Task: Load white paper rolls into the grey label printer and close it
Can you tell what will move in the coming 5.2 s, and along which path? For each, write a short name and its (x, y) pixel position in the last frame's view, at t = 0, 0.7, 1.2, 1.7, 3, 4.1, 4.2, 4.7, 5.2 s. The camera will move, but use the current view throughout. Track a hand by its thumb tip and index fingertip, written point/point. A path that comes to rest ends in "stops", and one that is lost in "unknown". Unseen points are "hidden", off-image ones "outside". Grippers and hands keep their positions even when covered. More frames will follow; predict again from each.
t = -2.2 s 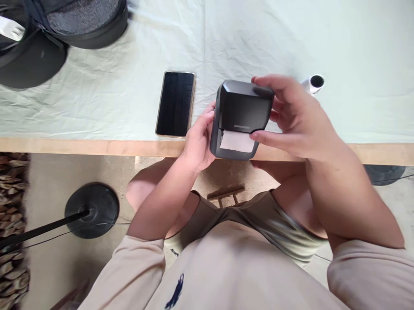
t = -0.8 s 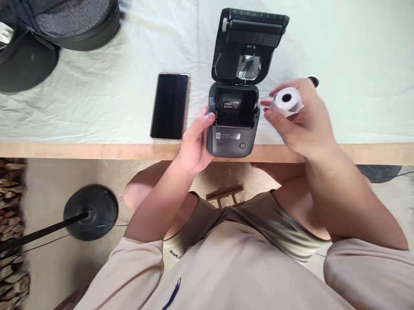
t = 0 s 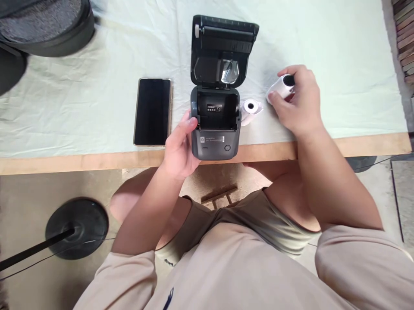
white paper roll with narrow core: (250, 111) (250, 111) (250, 111) (250, 111) (250, 111) (250, 111) (250, 111) (250, 111) (268, 88)
white paper roll with wide black core: (281, 88) (286, 78) (214, 125) (220, 130) (217, 148) (333, 66) (309, 71) (285, 88) (285, 88)
left hand: (198, 111)/(208, 110) (203, 117)/(207, 112) (203, 117)/(206, 112) (218, 141)/(207, 112) (195, 114)/(200, 112) (179, 108)/(198, 109) (179, 109)/(200, 109) (176, 108)/(202, 100) (187, 108)/(202, 108)
right hand: (259, 97)/(275, 76) (263, 108)/(275, 59) (225, 130)/(221, 134) unknown

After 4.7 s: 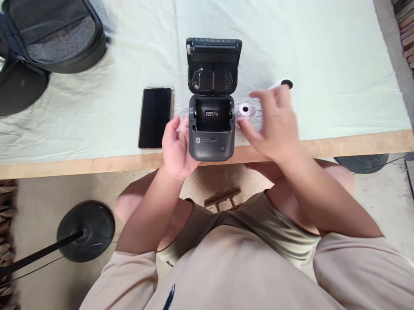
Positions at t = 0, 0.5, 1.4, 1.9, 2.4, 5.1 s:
white paper roll with narrow core: (245, 112) (256, 91) (216, 130) (213, 148) (216, 145) (245, 114)
white paper roll with wide black core: (283, 86) (283, 86) (283, 86) (283, 86) (283, 86) (290, 79)
left hand: (177, 113)/(200, 105) (186, 112)/(200, 112) (213, 135)/(203, 114) (200, 123)/(203, 111) (191, 115)/(193, 121) (197, 115)/(203, 110)
right hand: (241, 118)/(248, 96) (245, 116)/(256, 81) (236, 113)/(237, 67) (210, 128)/(213, 96) (221, 134)/(212, 102) (276, 86)/(287, 62)

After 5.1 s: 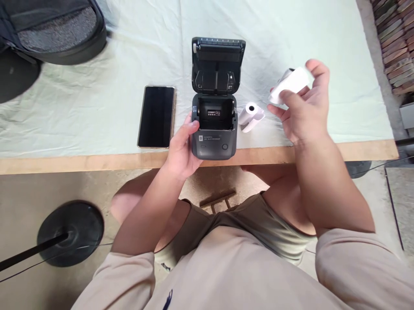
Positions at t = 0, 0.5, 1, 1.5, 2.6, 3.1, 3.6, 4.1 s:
white paper roll with wide black core: (290, 86) (276, 90) (224, 121) (216, 128) (221, 148) (217, 126) (287, 72) (282, 99)
left hand: (201, 116)/(207, 111) (203, 119)/(206, 113) (208, 120)/(208, 111) (217, 137)/(206, 114) (197, 117)/(204, 121) (203, 119)/(209, 121) (201, 115)/(208, 120) (195, 113)/(209, 115)
right hand: (277, 92)/(287, 70) (251, 112)/(265, 66) (231, 124)/(222, 122) (248, 89)/(242, 48) (225, 137)/(214, 109) (231, 120)/(226, 117) (283, 91)/(286, 62) (275, 107)/(286, 85)

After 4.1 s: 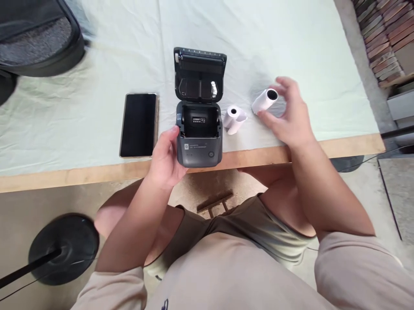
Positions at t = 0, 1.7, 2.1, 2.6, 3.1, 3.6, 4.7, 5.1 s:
white paper roll with narrow core: (234, 119) (204, 135) (208, 150) (207, 150) (205, 134) (210, 129) (231, 124) (231, 124)
white paper roll with wide black core: (265, 101) hidden (254, 109) (254, 109) (254, 109) (254, 109) (254, 109) (261, 104)
left hand: (177, 121)/(191, 122) (201, 149)/(191, 124) (203, 152)/(187, 116) (175, 121)/(185, 120) (176, 119)/(185, 114) (189, 129)/(191, 118) (186, 125)/(192, 119) (186, 125)/(192, 119)
right hand: (260, 109)/(269, 87) (193, 137)/(193, 116) (206, 132)/(207, 96) (207, 132)/(203, 102) (213, 126)/(225, 102) (214, 132)/(206, 121) (244, 117)/(257, 94) unknown

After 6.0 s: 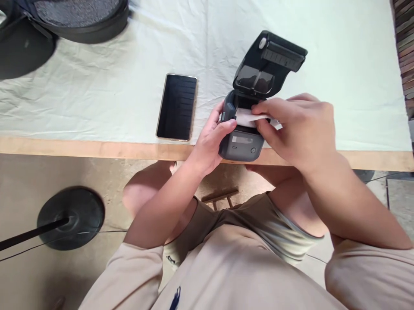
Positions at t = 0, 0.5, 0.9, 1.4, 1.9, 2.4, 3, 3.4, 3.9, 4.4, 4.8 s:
white paper roll with narrow core: (279, 117) (279, 117) (279, 117) (279, 117) (279, 117) (279, 117) (279, 117) (279, 117) (272, 115) (280, 121) (335, 99)
white paper roll with wide black core: (250, 118) (247, 127) (247, 143) (240, 148) (239, 147) (247, 121) (349, 80) (307, 102) (314, 104) stops
left hand: (239, 113)/(233, 101) (247, 128)/(233, 105) (246, 133)/(232, 102) (212, 99)/(233, 109) (213, 109)/(222, 117) (234, 112)/(238, 117) (227, 111)/(237, 114) (226, 110)/(233, 115) (229, 109)/(234, 117) (229, 109)/(234, 115) (237, 112)/(237, 112)
right hand: (258, 120)/(252, 117) (269, 123)/(267, 121) (288, 83)/(283, 67) (243, 132)/(236, 102) (249, 140)/(246, 100) (252, 115)/(249, 109) (342, 83)/(336, 79) (287, 106)/(313, 84) (254, 123)/(266, 106) (267, 125)/(266, 109) (295, 125)/(325, 88)

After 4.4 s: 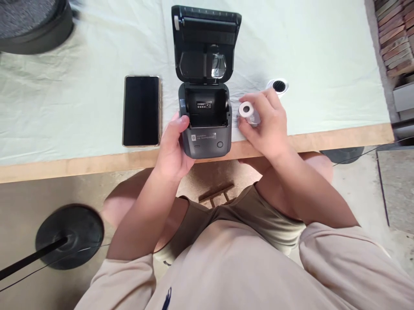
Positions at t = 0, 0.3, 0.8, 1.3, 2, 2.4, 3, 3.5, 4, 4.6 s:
white paper roll with narrow core: (248, 113) (266, 89) (195, 118) (205, 124) (208, 141) (208, 145) (205, 114) (251, 69) (240, 112) (246, 112)
left hand: (188, 109)/(195, 114) (195, 112)/(199, 111) (188, 107)/(198, 112) (211, 137)/(191, 102) (183, 108)/(190, 114) (184, 110)/(185, 112) (193, 105)/(198, 107) (192, 104)/(197, 107) (188, 107)/(196, 106) (186, 105)/(198, 103)
right hand: (241, 118)/(236, 101) (249, 118)/(272, 74) (209, 126)/(205, 131) (238, 75)/(247, 25) (209, 118)/(208, 86) (216, 138)/(210, 88) (211, 116)/(206, 105) (245, 88)/(258, 34) (228, 122)/(231, 106) (258, 102)/(274, 74)

